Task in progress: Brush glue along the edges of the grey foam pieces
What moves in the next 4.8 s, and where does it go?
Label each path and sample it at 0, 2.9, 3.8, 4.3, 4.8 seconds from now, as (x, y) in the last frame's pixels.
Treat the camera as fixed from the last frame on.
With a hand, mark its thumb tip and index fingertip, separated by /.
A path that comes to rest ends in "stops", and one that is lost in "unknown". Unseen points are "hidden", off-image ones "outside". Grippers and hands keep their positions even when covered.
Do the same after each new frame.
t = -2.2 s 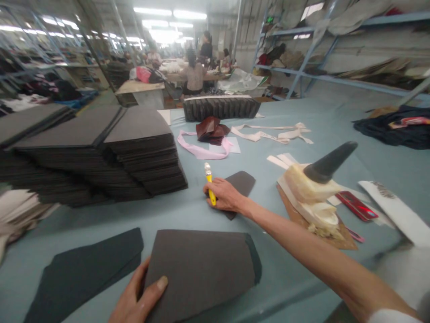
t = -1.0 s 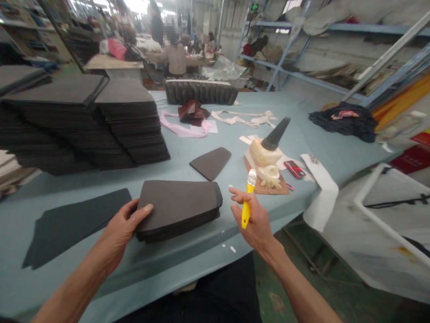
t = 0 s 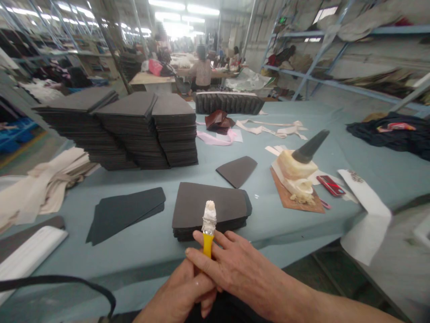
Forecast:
yellow-handled glue brush: (208, 239) (138, 210) (141, 207) (143, 207) (145, 208)
short stack of grey foam pieces: (211, 208) (196, 194) (192, 187) stops
single grey foam piece: (237, 170) (237, 170) (239, 166) (247, 167) (253, 169)
left hand: (223, 275)/(217, 289) (161, 203)/(163, 207) (163, 201)/(162, 201) (165, 200)/(165, 202) (166, 201)/(166, 202)
right hand: (207, 273)/(190, 258) (222, 191)/(219, 191) (223, 175)/(218, 161) (232, 173)/(225, 167) (211, 223)/(215, 199)

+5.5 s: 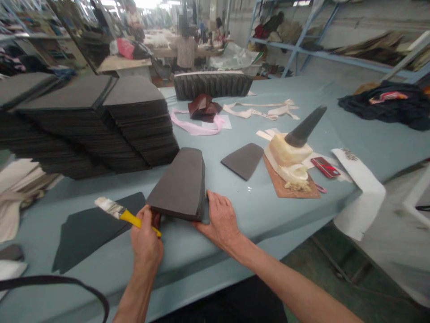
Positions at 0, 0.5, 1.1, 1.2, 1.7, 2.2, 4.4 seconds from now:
yellow-handled glue brush: (126, 216) (138, 203) (160, 185) (161, 183) (166, 172) (167, 168) hidden
short stack of grey foam pieces: (181, 186) (188, 180) (199, 163) (200, 160) (199, 149) (199, 144) (194, 136)
left hand: (150, 207)/(151, 206) (158, 197)/(160, 196) (174, 180)/(177, 180) (175, 177)/(178, 177) (180, 167)/(181, 166) (181, 162)/(181, 161) unknown
right hand: (194, 222)/(205, 192) (202, 213)/(210, 185) (215, 191)/(217, 168) (215, 187)/(217, 164) (216, 173)/(217, 156) (218, 165)/(220, 149) (211, 156)/(215, 143)

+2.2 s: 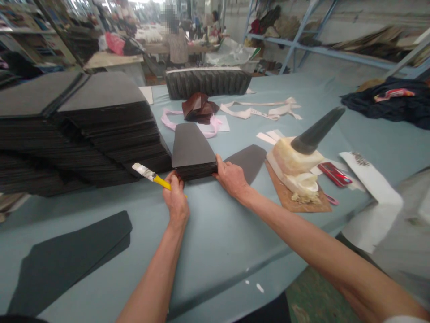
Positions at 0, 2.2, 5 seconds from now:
short stack of grey foam pieces: (193, 151) (188, 141) (186, 140)
right hand: (216, 174)/(217, 156) (208, 163)/(212, 148) (210, 125)/(205, 132)

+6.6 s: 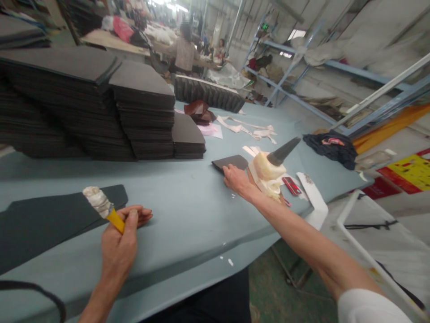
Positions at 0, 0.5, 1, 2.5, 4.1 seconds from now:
yellow-handled glue brush: (114, 218) (116, 216) (119, 215) outside (23, 246)
single grey foam piece: (230, 164) (208, 177) (208, 179) stops
dark green fabric piece: (57, 223) (57, 223) (57, 223) (82, 215) (166, 221)
left hand: (136, 208)/(141, 209) (137, 209)/(142, 209) (139, 210)/(145, 211) outside/(20, 249) (55, 238)/(74, 230)
right hand: (224, 180)/(224, 174) (196, 186)/(194, 183) (182, 188)/(189, 182) (108, 209)/(104, 207) (200, 221)/(188, 219)

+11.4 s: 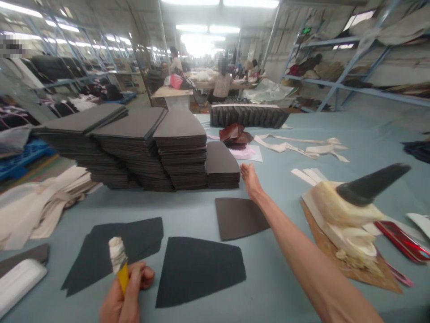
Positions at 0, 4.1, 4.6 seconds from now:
yellow-handled glue brush: (122, 274) (130, 268) (130, 268)
left hand: (140, 269)/(143, 267) (141, 270)/(148, 262) (147, 267)/(151, 261)

